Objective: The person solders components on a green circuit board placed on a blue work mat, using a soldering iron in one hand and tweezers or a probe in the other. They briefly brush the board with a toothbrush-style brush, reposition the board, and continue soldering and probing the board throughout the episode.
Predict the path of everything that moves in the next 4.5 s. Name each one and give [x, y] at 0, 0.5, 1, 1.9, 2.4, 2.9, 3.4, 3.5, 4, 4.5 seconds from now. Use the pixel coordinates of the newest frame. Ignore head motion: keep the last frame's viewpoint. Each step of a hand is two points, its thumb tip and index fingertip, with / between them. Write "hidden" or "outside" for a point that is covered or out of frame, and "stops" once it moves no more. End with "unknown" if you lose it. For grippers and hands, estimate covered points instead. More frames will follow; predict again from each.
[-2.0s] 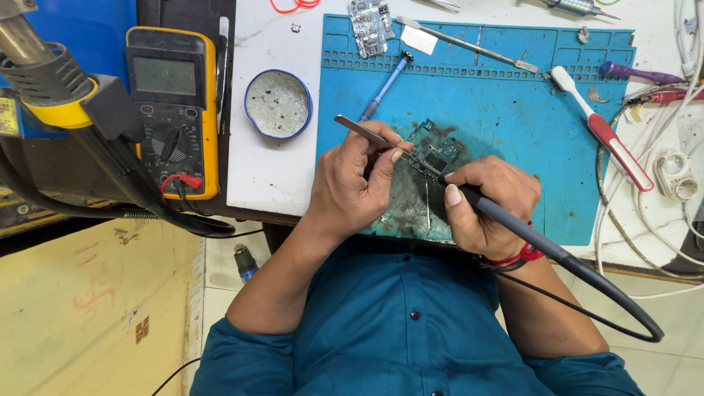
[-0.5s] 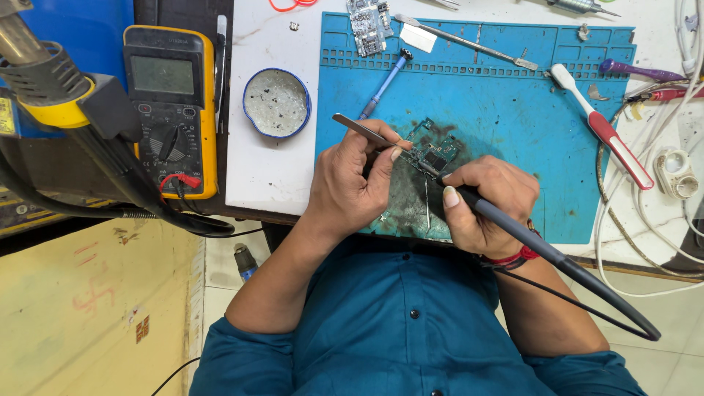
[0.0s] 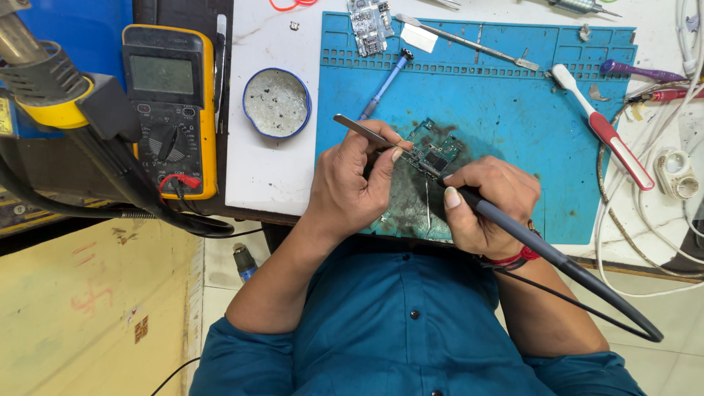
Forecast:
grey soldering iron: [499, 218] [501, 219] [500, 218] [503, 219] [501, 216] [502, 217] [501, 219] [501, 218] [503, 216] [514, 223]
metal tweezers: [371, 135] [372, 136] [371, 135] [371, 135] [371, 135] [371, 135] [371, 134] [371, 134] [372, 134] [273, 149]
left hand: [395, 149]/[392, 131] [395, 149]/[392, 131] [395, 149]/[392, 131] [395, 149]/[392, 132] [396, 149]/[393, 132] [395, 149]/[391, 131] [396, 148]/[391, 132] [396, 149]/[391, 131] [396, 149]/[391, 132] [306, 145]/[291, 134]
right hand: [447, 186]/[456, 180] [448, 187]/[456, 180] [447, 186]/[456, 181] [450, 185]/[458, 181] [449, 183]/[458, 180] [449, 184]/[458, 180] [449, 185]/[457, 181] [450, 186]/[457, 181] [453, 185]/[460, 180] [462, 186]/[469, 180]

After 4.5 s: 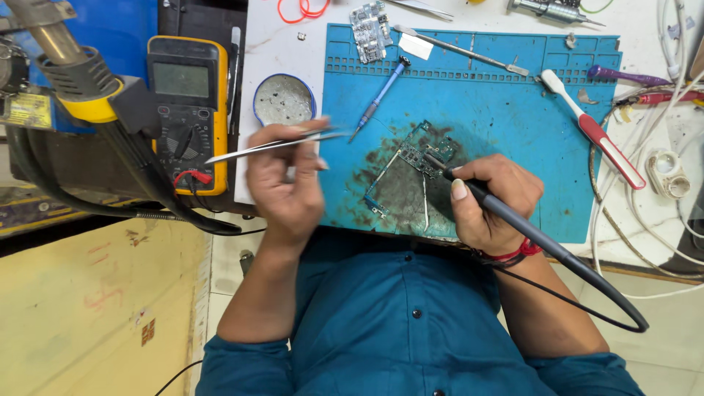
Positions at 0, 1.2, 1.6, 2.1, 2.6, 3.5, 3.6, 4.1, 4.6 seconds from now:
metal tweezers: [279, 144] [304, 152] [373, 149] [375, 147] [371, 146] stops
left hand: [310, 141]/[296, 130] [336, 150]/[329, 143] [394, 154]/[392, 145] [396, 153]/[393, 143] [393, 152]/[390, 142] stops
right hand: [454, 179]/[462, 174] [463, 171]/[466, 167] [458, 173]/[462, 173] [450, 175]/[456, 173] [450, 175]/[456, 173] [454, 173]/[459, 169] [459, 164]/[469, 156] [458, 175]/[466, 174] [449, 178]/[459, 178]

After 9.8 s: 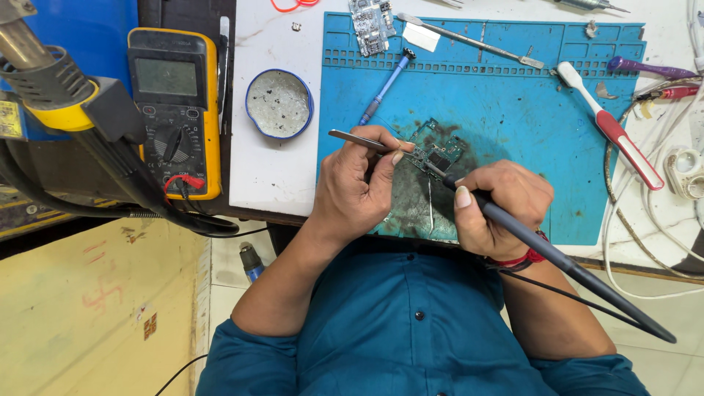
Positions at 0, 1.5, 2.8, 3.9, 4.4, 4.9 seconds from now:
grey soldering iron: [507, 221] [506, 222] [507, 222] [503, 199] [504, 222] [502, 222]
right hand: [461, 182]/[468, 185] [458, 185]/[467, 186] [460, 185]/[467, 185] [468, 170]/[489, 156] [457, 181]/[464, 183] [456, 181]/[463, 183]

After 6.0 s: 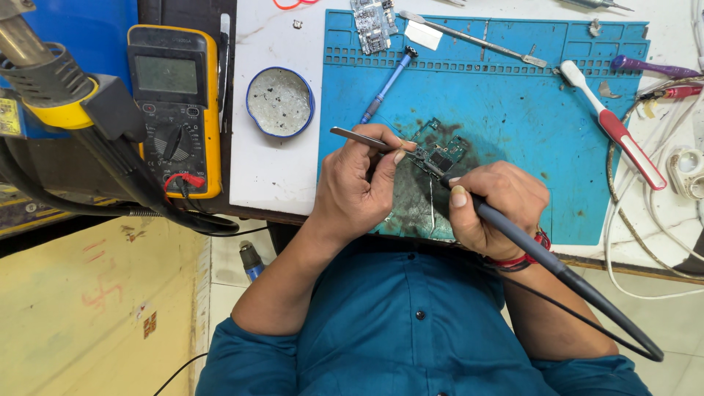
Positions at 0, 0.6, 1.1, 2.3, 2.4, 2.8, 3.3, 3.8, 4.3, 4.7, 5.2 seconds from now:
grey soldering iron: [502, 223] [501, 224] [502, 225] [467, 181] [464, 183] [484, 183] [508, 221] [503, 221] [507, 221] stops
right hand: [457, 181]/[463, 183] [457, 182]/[463, 184] [458, 182]/[464, 184] [437, 180]/[451, 136] [438, 176]/[447, 131] [453, 157]/[480, 126] [461, 182]/[471, 180] stops

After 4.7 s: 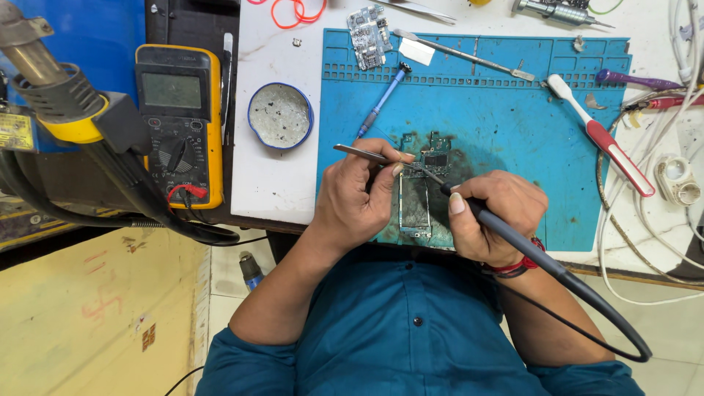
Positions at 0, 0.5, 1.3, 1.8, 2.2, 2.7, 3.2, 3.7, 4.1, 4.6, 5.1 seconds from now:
grey soldering iron: [500, 228] [502, 228] [502, 231] [502, 232] [502, 231] [501, 231] [500, 232] [502, 222] [482, 248] stops
right hand: [455, 192]/[463, 194] [455, 192]/[464, 194] [455, 196]/[465, 197] [456, 195]/[465, 198] [455, 194]/[464, 196] [454, 194]/[463, 195] [455, 195]/[462, 196] [461, 188]/[480, 174] [451, 208]/[461, 203] stops

